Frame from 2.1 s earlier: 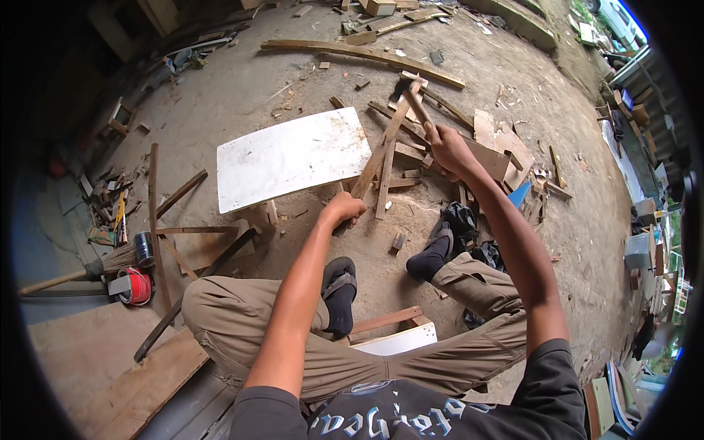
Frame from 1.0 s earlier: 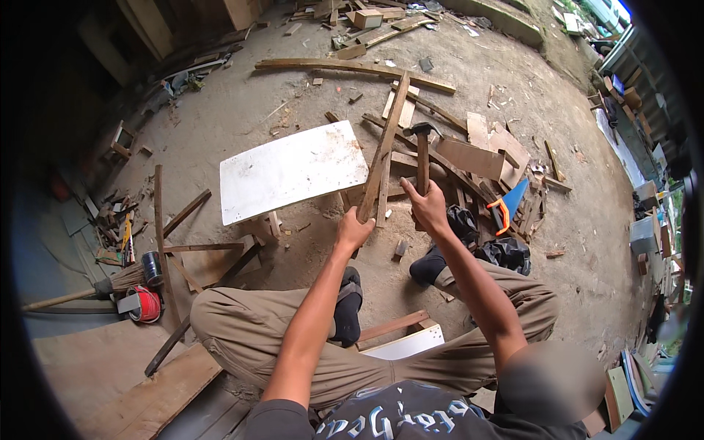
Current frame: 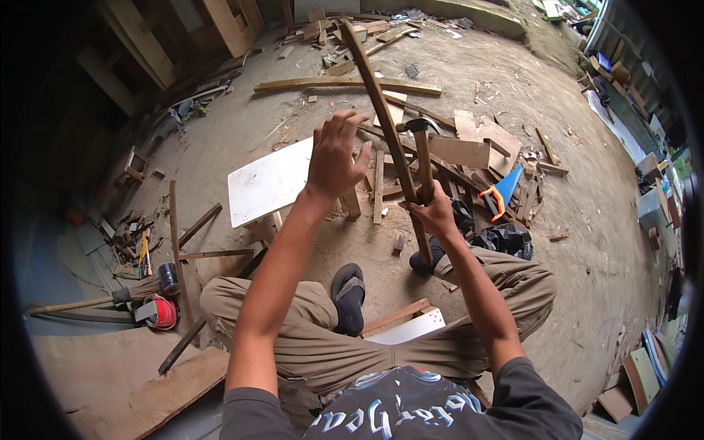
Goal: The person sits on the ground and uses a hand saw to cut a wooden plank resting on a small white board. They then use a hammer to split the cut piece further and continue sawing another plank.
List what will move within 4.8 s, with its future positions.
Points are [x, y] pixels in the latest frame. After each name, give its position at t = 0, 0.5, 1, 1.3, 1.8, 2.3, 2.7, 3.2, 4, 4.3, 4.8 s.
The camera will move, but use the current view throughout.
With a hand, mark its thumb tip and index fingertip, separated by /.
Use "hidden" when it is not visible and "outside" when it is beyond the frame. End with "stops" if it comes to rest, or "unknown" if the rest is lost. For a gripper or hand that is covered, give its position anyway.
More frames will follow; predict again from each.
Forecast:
long dark wooden plank: [393, 141] [340, 199] [336, 190] [337, 190] [339, 188] [339, 190] [341, 188] [342, 187] [336, 186] [340, 184] [346, 184]
claw hammer with wooden handle: [425, 170] [409, 195] [400, 173] [388, 179] [375, 158] [386, 157] [382, 158] [385, 166] [392, 166] [381, 161] [381, 157]
left hand: [365, 148]/[363, 121] [326, 207]/[323, 189] [339, 200]/[319, 205] [342, 195]/[323, 199] [342, 193]/[326, 200] [344, 194]/[330, 202] [346, 194]/[331, 205] [347, 193]/[333, 205] [340, 193]/[323, 203] [345, 190]/[329, 200] [348, 190]/[333, 202]
right hand: [402, 203]/[418, 190] [414, 219]/[426, 206] [402, 191]/[408, 187] [391, 196]/[397, 196] [383, 177]/[390, 173] [395, 180]/[402, 179] [384, 181]/[392, 177] [392, 185]/[401, 185] [393, 181]/[400, 182] [390, 177]/[399, 178] [384, 160]/[396, 160]

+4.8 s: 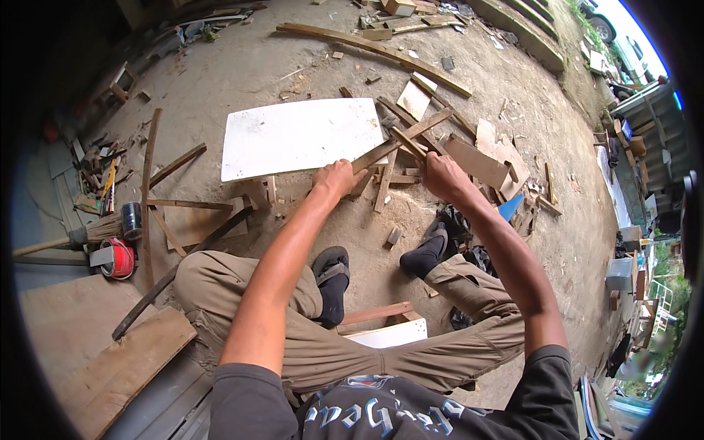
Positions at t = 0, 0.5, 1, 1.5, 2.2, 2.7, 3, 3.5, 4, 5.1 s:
long dark wooden plank: [362, 163] [360, 162] [360, 163] [363, 164] [369, 163] [365, 162] [363, 162] [367, 161] [413, 163] [301, 148]
claw hammer with wooden handle: [416, 151] [414, 150] [411, 144] [415, 160] [414, 161] [422, 151] [411, 148] [447, 177] [447, 190] [471, 234]
left hand: [364, 171]/[341, 178] [365, 173]/[342, 184] [365, 171]/[343, 185] [368, 173]/[347, 183] [371, 173]/[349, 183] [370, 173]/[349, 182] [370, 172]/[348, 180] [362, 178]/[358, 195] [390, 209]/[383, 209] [275, 166]/[278, 155]
right hand: [419, 155]/[430, 159] [422, 166]/[434, 166] [420, 170]/[430, 170] [420, 174]/[429, 177] [417, 173]/[423, 174] [418, 175]/[425, 176] [415, 174]/[420, 180] [441, 187]/[435, 191] [433, 204]/[442, 203] [475, 257]/[478, 240]

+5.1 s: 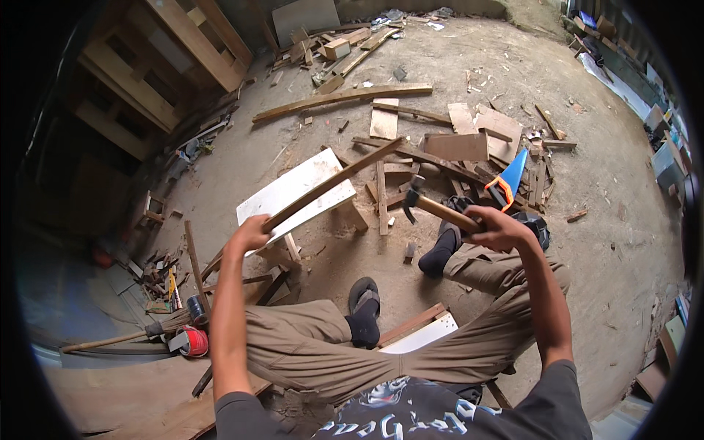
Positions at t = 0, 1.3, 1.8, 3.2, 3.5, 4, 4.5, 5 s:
long dark wooden plank: [292, 209] [360, 192] [308, 174] [325, 170] [347, 188] [350, 191] [349, 191] [369, 186]
claw hammer with wooden handle: [449, 216] [415, 194] [435, 198] [411, 203] [411, 223] [414, 228] [410, 226] [422, 215]
left hand: [278, 229]/[278, 221] [364, 236]/[358, 233] [314, 225]/[308, 222] [332, 214]/[329, 219] [324, 224]/[339, 229] [330, 226]/[348, 227] [327, 225]/[346, 231] [349, 238]/[343, 246]
right hand: [463, 236]/[460, 218] [410, 217]/[417, 215] [445, 225]/[448, 222] [417, 206]/[414, 206] [427, 214]/[426, 226] [440, 223]/[415, 236] [434, 225]/[409, 235] [444, 222]/[432, 231]

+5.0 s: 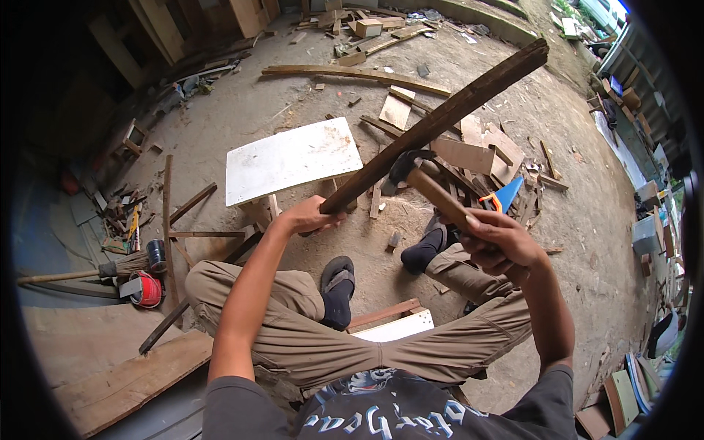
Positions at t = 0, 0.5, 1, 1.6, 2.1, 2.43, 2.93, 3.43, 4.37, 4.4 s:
long dark wooden plank: [381, 165] [377, 166] [379, 176] [388, 144] [364, 136] [352, 134] [360, 136] [403, 139] [386, 165] [388, 163]
claw hammer with wooden handle: [449, 206] [447, 184] [435, 194] [440, 197] [408, 227] [409, 226] [402, 234] [395, 250] [397, 259] [396, 259]
left hand: [348, 213]/[336, 220] [349, 200]/[328, 214] [351, 208]/[328, 222] [372, 202]/[360, 219] [374, 200]/[368, 198] [371, 199]/[364, 198] [381, 204]/[375, 204] [392, 211]/[385, 211] [383, 216]/[378, 218] [384, 215]/[379, 217]
right hand: [471, 218]/[453, 224] [459, 193]/[460, 203] [449, 201]/[443, 211] [439, 214]/[444, 210] [410, 242]/[420, 232] [411, 246]/[420, 234] [406, 250]/[415, 243] [404, 256]/[404, 262] stops

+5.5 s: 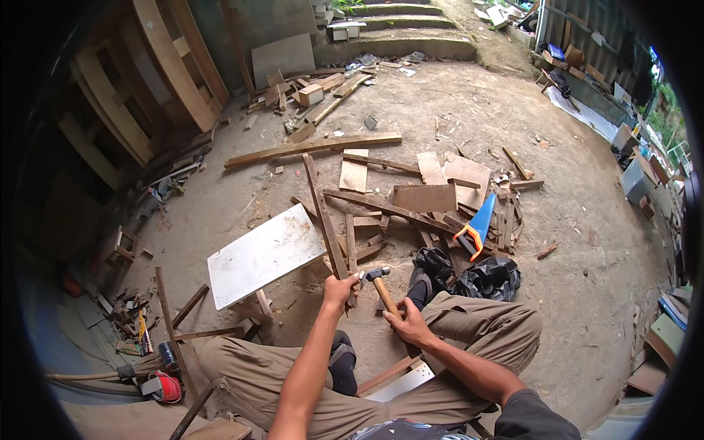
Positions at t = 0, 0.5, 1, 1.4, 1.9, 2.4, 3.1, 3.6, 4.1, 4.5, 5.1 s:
long dark wooden plank: [328, 233] [366, 205] [365, 240] [320, 242] [261, 259] [281, 250] [260, 268] stops
claw hammer with wooden handle: [389, 304] [394, 276] [398, 271] stops
blue hand saw with orange handle: [479, 225] [479, 225] [479, 224] [478, 226] [462, 192] [366, 238] [341, 272] [335, 263] [335, 263] [331, 261] [343, 279]
left hand: [358, 275]/[356, 276] [369, 271]/[362, 274] [354, 304]/[345, 293] [292, 284]/[290, 268] [234, 284]/[230, 263] [332, 225]/[329, 213] [322, 241]/[319, 232] [325, 244]/[324, 235] [326, 245]/[324, 236] [326, 242]/[324, 234] [327, 239]/[319, 232]
right hand: [385, 315]/[395, 309] [392, 277]/[398, 276] [446, 249]/[454, 246] [456, 249]/[463, 243] [451, 218]/[450, 224] [384, 277]/[385, 287] [356, 314]/[364, 321] [350, 305]/[357, 314] [350, 308]/[356, 314] [353, 306]/[360, 316] [364, 318]/[371, 327]

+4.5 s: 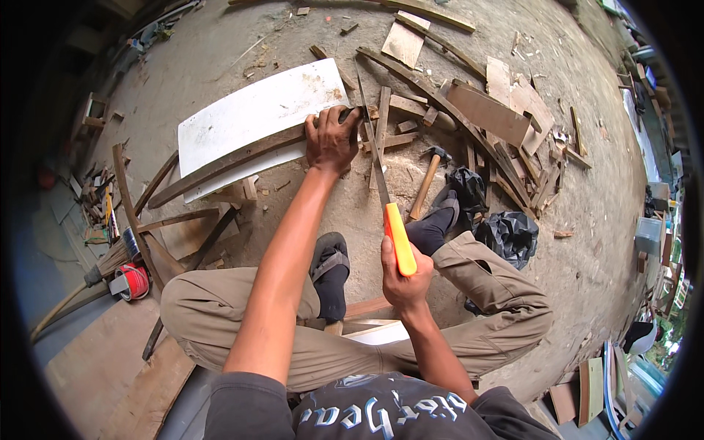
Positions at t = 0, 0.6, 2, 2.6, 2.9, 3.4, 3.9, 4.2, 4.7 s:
blue hand saw with orange handle: [383, 187] [389, 220] [389, 215] [377, 146] [389, 223] [392, 226] [389, 214] [378, 178] [380, 178]
right hand: [383, 246]/[388, 260] [395, 267]/[397, 279] [399, 270]/[400, 281] [388, 221]/[388, 224] [397, 285]/[396, 283] [399, 289]/[398, 287] [397, 279]/[398, 276] [390, 249]/[389, 248] [387, 246]/[386, 246]

